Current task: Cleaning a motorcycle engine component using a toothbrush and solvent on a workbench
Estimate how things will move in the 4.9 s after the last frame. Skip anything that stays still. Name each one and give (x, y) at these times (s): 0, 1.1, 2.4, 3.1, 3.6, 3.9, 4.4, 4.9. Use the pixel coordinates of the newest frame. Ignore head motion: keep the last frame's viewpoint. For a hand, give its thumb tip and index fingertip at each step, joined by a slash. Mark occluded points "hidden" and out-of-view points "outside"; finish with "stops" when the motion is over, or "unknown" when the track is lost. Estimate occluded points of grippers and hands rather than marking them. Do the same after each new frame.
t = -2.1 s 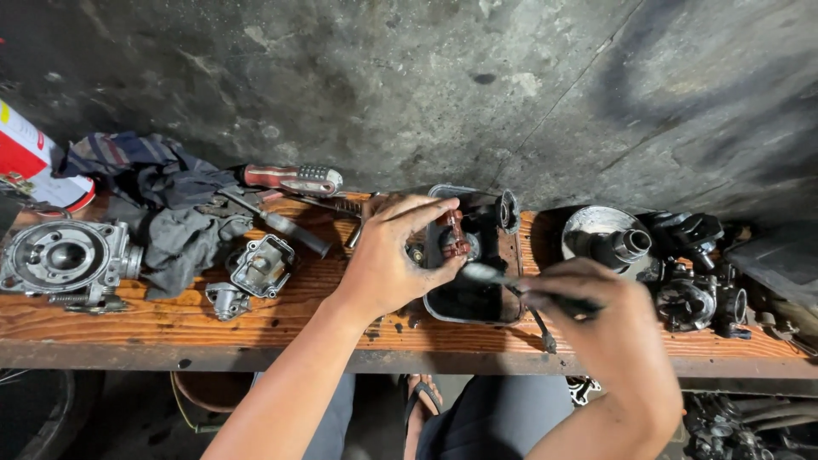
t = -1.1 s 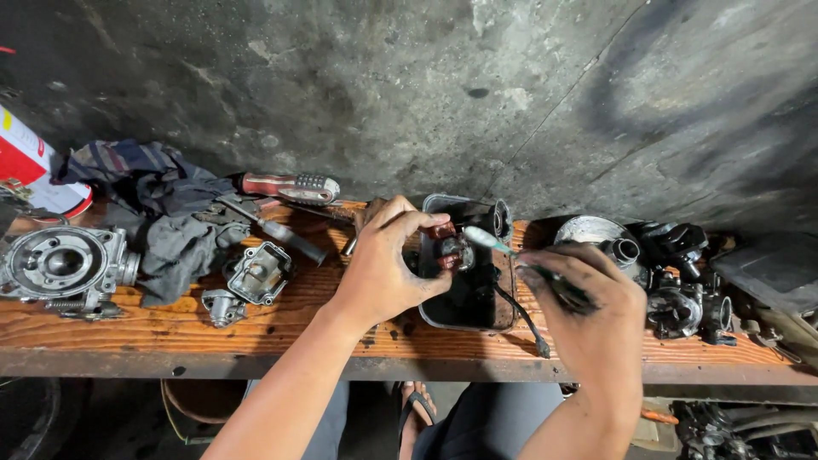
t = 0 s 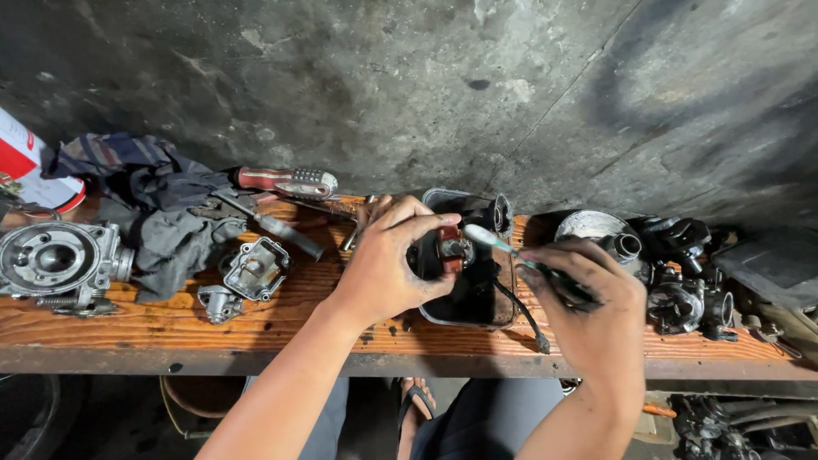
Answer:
reddish-brown carburetor float: (451, 249) (452, 242) (452, 242) (447, 232) (456, 233) (457, 236) (458, 249) (457, 245)
green and white toothbrush: (524, 261) (513, 272) (489, 249) (536, 253) (507, 302) (540, 278) (511, 254) (516, 251)
left hand: (453, 267)/(460, 221) (458, 265)/(456, 217) (458, 269)/(442, 221) (449, 251)/(451, 209) (460, 257)/(451, 209) (456, 260)/(448, 215) (457, 265)/(449, 219) (458, 260)/(448, 222)
right hand: (524, 269)/(524, 252) (510, 279)/(508, 266) (491, 259)/(494, 244) (534, 265)/(539, 250) (478, 299)/(473, 294) (544, 300)/(539, 270) (516, 257)/(510, 247) (513, 258)/(511, 243)

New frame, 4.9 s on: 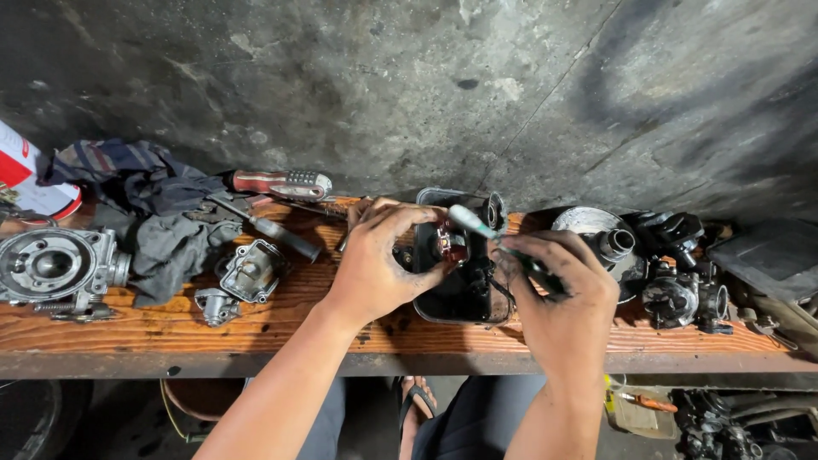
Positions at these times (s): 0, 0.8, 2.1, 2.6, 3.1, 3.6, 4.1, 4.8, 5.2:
reddish-brown carburetor float: (450, 243) (445, 235) (433, 233) (440, 233) (443, 232) (446, 242) stops
green and white toothbrush: (507, 248) (508, 274) (522, 267) (521, 277) (501, 287) (507, 253) (504, 250) (510, 258) (513, 260)
left hand: (452, 258)/(441, 221) (444, 266)/(441, 219) (438, 259)/(433, 206) (443, 256)/(440, 208) (442, 256)/(440, 207) (445, 267)/(445, 219) stops
right hand: (505, 255)/(503, 240) (501, 278)/(503, 265) (519, 281)/(518, 259) (520, 288)/(517, 269) (490, 296)/(484, 280) (496, 252)/(501, 248) (491, 253)/(497, 245) (501, 266)/(505, 250) (517, 274)/(515, 253)

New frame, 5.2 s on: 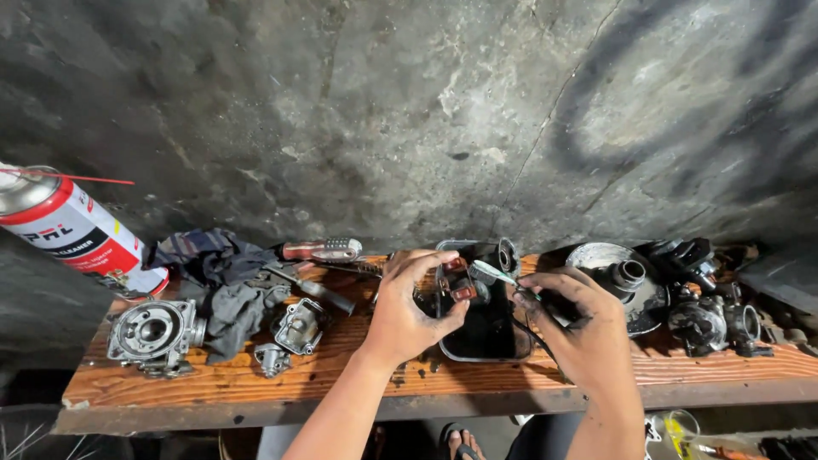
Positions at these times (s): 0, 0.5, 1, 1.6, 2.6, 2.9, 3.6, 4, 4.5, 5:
reddish-brown carburetor float: (458, 279) (456, 280) (459, 285) stops
left hand: (465, 301)/(456, 257) (462, 302)/(455, 259) (466, 304)/(461, 261) (465, 307)/(449, 266) (468, 313)/(451, 273) (467, 318)/(447, 274) (469, 309)/(452, 272) (468, 307)/(451, 269) (467, 304)/(454, 265) (468, 308)/(450, 270)
right hand: (528, 302)/(522, 283) (526, 303)/(523, 288) (516, 304)/(518, 289) (532, 291)/(535, 281) (512, 295)/(513, 286) (522, 286)/(524, 281) (515, 296)/(518, 284) (518, 301)/(516, 284) (531, 297)/(531, 283) (517, 297)/(524, 287)

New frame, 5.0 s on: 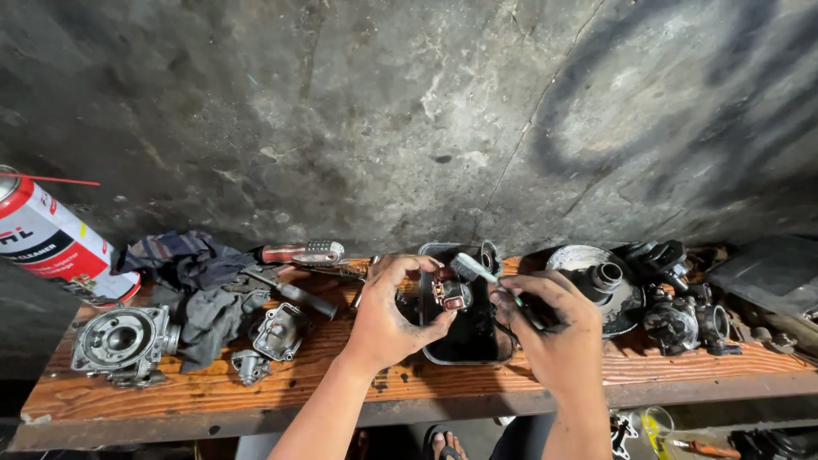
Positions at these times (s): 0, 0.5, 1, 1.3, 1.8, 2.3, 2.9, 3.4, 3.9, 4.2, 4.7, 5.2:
green and white toothbrush: (505, 289) (499, 294) (512, 297) (512, 297) (507, 333) (503, 330) (502, 329) (507, 323) (503, 292) (495, 291) stops
right hand: (498, 300)/(505, 289) (492, 304)/(495, 289) (510, 307)/(511, 293) (514, 309)/(510, 295) (482, 337)/(476, 330) (477, 334)/(472, 327) (475, 335)/(470, 326) (506, 331)/(501, 321) (499, 300)/(500, 284) (490, 298)/(493, 285) stops

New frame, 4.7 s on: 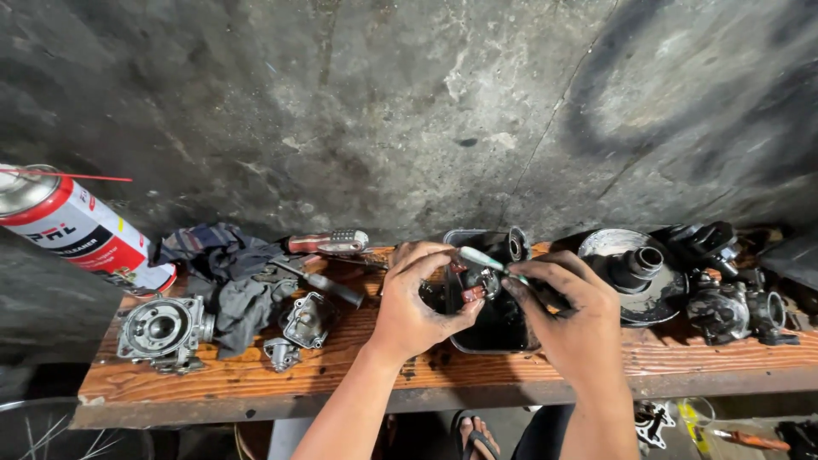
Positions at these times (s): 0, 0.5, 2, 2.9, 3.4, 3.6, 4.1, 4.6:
reddish-brown carburetor float: (465, 279) (466, 281) (470, 268) (465, 269) (466, 264) (464, 261) (464, 267) (468, 267)
green and white toothbrush: (514, 275) (519, 275) (533, 294) (531, 287) (530, 292) (540, 292) (531, 308) (553, 283)
left hand: (479, 299)/(461, 264) (479, 300)/(462, 263) (472, 291)/(460, 246) (476, 290)/(460, 245) (472, 289)/(456, 244) (473, 285)/(453, 239) (466, 288)/(453, 244) (472, 291)/(454, 248)
right hand: (510, 283)/(511, 270) (515, 279)/(516, 266) (527, 305)/(530, 291) (534, 296)/(531, 282) (526, 297)/(528, 287) (536, 302)/(537, 288) (512, 310)/(508, 297) (551, 301)/(551, 272)

